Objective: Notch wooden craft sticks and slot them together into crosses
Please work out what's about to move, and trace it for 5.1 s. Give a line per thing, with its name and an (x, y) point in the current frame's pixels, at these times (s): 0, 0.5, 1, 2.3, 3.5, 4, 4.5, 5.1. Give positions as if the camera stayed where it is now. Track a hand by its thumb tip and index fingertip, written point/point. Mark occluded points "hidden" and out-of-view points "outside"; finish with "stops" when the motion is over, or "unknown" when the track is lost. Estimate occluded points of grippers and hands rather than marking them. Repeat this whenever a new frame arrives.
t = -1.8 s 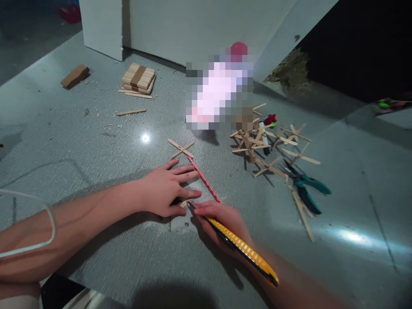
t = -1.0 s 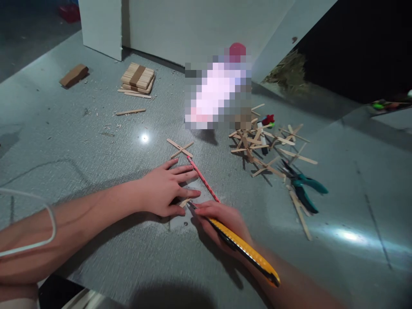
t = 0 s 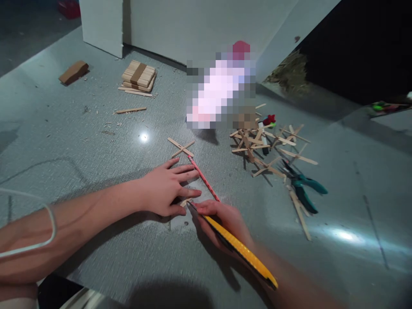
yellow utility knife: (233, 241) (240, 245) (235, 241) (240, 240) (235, 240) (235, 241) (235, 242) (244, 238)
left hand: (184, 213)/(201, 196) (185, 214)/(201, 196) (184, 213)/(201, 196) (184, 216)/(201, 196) (186, 215)/(202, 197) (186, 216)/(202, 196) (187, 214)/(202, 197) (194, 217)/(192, 186)
right hand: (198, 216)/(199, 218) (202, 217)/(204, 221) (199, 218)/(199, 218) (202, 218)/(198, 216) (199, 217)/(194, 219) (199, 217)/(195, 218) (199, 217)/(196, 219) (208, 215)/(204, 212)

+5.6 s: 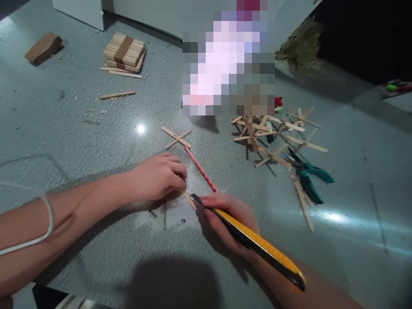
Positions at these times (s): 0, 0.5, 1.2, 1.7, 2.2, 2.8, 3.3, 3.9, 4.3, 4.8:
yellow utility knife: (247, 238) (239, 231) (234, 235) (232, 239) (235, 241) (239, 233) (235, 234) (234, 239) (237, 238) (241, 233)
right hand: (204, 211)/(200, 208) (198, 208)/(194, 205) (195, 209)/(191, 209) (196, 210)/(193, 214) (198, 212)/(196, 215) (199, 208)/(197, 208) (196, 208)/(194, 208) (197, 211)/(194, 213) (199, 212)/(197, 216) (200, 209)/(197, 208)

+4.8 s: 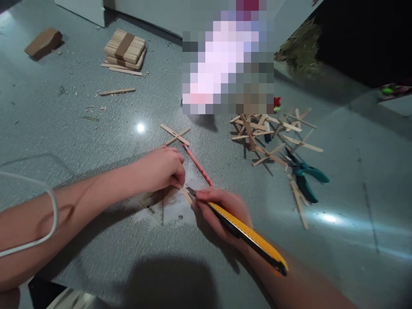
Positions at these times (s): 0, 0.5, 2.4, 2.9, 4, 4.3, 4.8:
yellow utility knife: (236, 228) (231, 228) (231, 236) (234, 230) (225, 236) (223, 242) (224, 238)
right hand: (197, 205)/(194, 204) (193, 205)/(189, 205) (195, 208)/(192, 210) (199, 204)/(194, 204) (193, 208)/(185, 206) (189, 210)/(183, 209) (191, 206)/(185, 209)

